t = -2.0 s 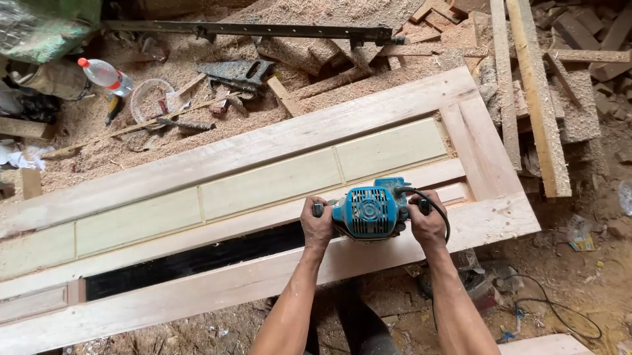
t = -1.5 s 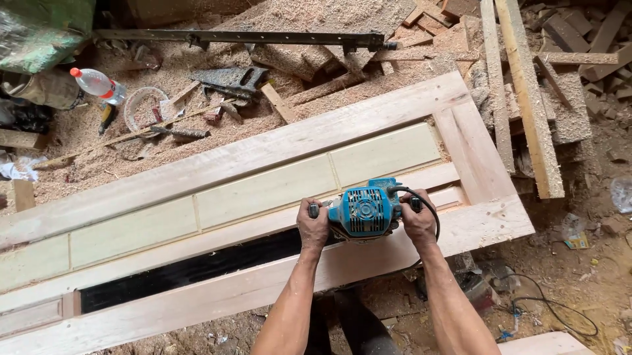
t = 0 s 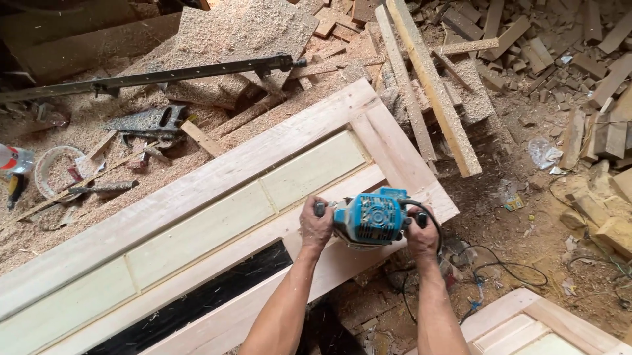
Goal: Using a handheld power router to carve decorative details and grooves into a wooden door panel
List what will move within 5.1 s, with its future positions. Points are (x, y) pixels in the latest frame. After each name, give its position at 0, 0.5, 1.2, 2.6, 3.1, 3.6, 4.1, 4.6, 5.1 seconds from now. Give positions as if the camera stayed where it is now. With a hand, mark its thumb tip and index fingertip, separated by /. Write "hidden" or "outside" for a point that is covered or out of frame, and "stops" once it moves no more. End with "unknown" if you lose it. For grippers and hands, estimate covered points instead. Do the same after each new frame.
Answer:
blue power router: (371, 219) (414, 199) (407, 175) (314, 225) (354, 205) (398, 184) (424, 171) (422, 175) (433, 193)
left hand: (330, 209)/(327, 206) (369, 184)/(366, 180) (361, 160)/(354, 158) (274, 222)/(271, 220) (312, 204)/(307, 203) (344, 184)/(338, 180) (364, 171)/(355, 167) (366, 169)/(359, 165) (381, 183)/(373, 179)
right hand: (408, 220)/(408, 213) (446, 207)/(448, 196) (441, 180)/(445, 179) (348, 211)/(349, 205) (389, 194)/(389, 186) (428, 175)/(430, 165) (448, 168)/(453, 160) (454, 174)/(461, 168) (469, 195)/(477, 189)

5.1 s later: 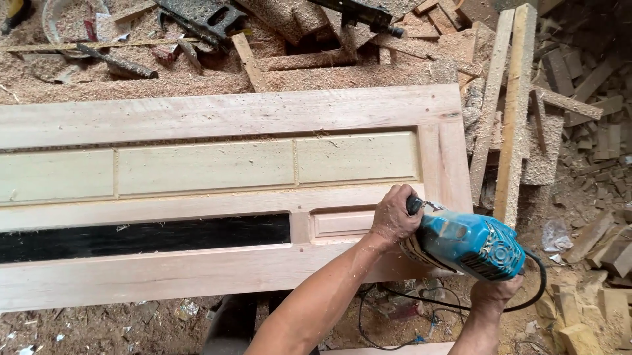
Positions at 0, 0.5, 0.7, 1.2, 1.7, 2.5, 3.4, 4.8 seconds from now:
blue power router: (464, 244) (451, 245) (431, 245) (373, 243) (329, 243) (323, 243) (312, 217) (351, 269)
left hand: (422, 210)/(415, 201) (409, 208)/(401, 202) (390, 211)/(384, 200) (334, 212)/(330, 205) (290, 216)/(287, 211) (282, 215)/(279, 212) (275, 192)/(272, 188) (327, 259)/(324, 253)
right hand: (493, 259)/(504, 258) (488, 265)/(490, 254) (463, 256)/(471, 252) (404, 266)/(411, 251) (369, 258)/(373, 252) (366, 253)/(369, 250) (355, 228)/(360, 223) unknown

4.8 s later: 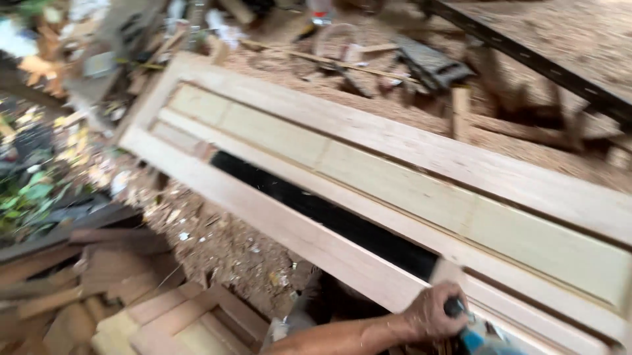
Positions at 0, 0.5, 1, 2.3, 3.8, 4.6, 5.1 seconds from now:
blue power router: (489, 342) (356, 281) (297, 216) (348, 128) (256, 87) (214, 68) (190, 55)
left hand: (465, 316)/(463, 309) (340, 277)/(341, 271) (267, 182)/(266, 179) (322, 110)/(322, 109) (236, 80)/(238, 79) (193, 67)/(194, 67) (168, 59)/(166, 62)

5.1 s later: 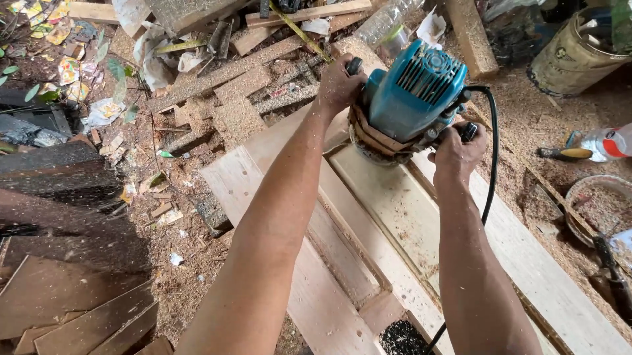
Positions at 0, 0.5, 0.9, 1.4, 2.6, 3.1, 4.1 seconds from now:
blue power router: (410, 99) (403, 87) (357, 114) (334, 127) outside outside outside
left hand: (364, 76)/(355, 76) (352, 66)/(341, 69) (309, 91)/(304, 96) (293, 98)/(289, 103) (469, 311)/(466, 304) outside outside
right hand: (446, 131)/(466, 121) (438, 114)/(472, 110) (400, 141)/(414, 136) (386, 154)/(392, 146) outside outside outside

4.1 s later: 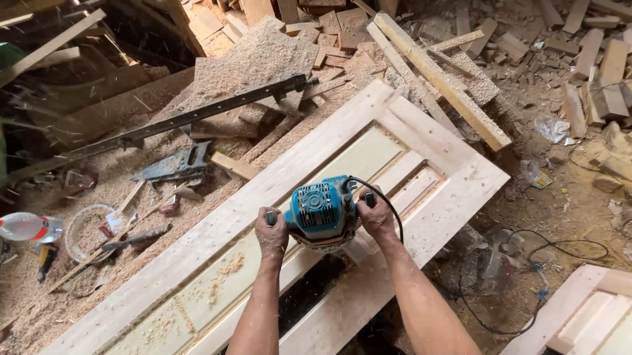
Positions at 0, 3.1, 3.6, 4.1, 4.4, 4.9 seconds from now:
blue power router: (321, 212) (311, 161) (228, 226) (170, 277) (148, 293) (176, 264)
left hand: (281, 216)/(280, 213) (259, 172)/(257, 173) (187, 242)/(183, 240) (133, 309)/(130, 308) (118, 322)/(113, 330) (148, 291)/(143, 294)
right hand: (360, 204)/(359, 199) (345, 152)/(350, 150) (255, 208)/(253, 203) (200, 239)/(199, 239) (177, 252)/(181, 248) (207, 229)/(208, 224)

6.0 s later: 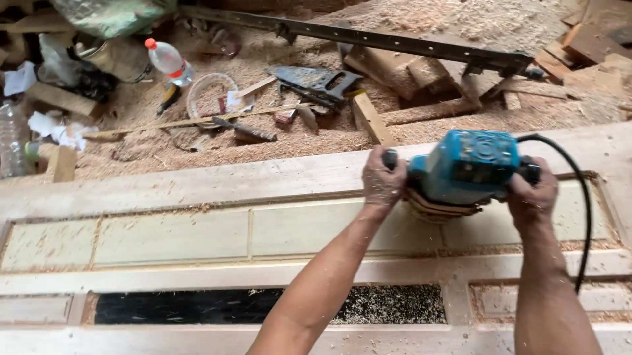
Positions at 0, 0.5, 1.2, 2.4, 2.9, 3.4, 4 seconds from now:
blue power router: (461, 173) (533, 163) (591, 152) outside outside outside outside
left hand: (399, 158)/(392, 159) (463, 147)/(455, 147) (520, 137)/(509, 139) (575, 126)/(568, 128) (564, 123)/(557, 119) (580, 153)/(574, 149) (601, 190)/(592, 184)
right hand: (510, 174)/(516, 165) (582, 162)/(592, 166) outside outside outside outside outside

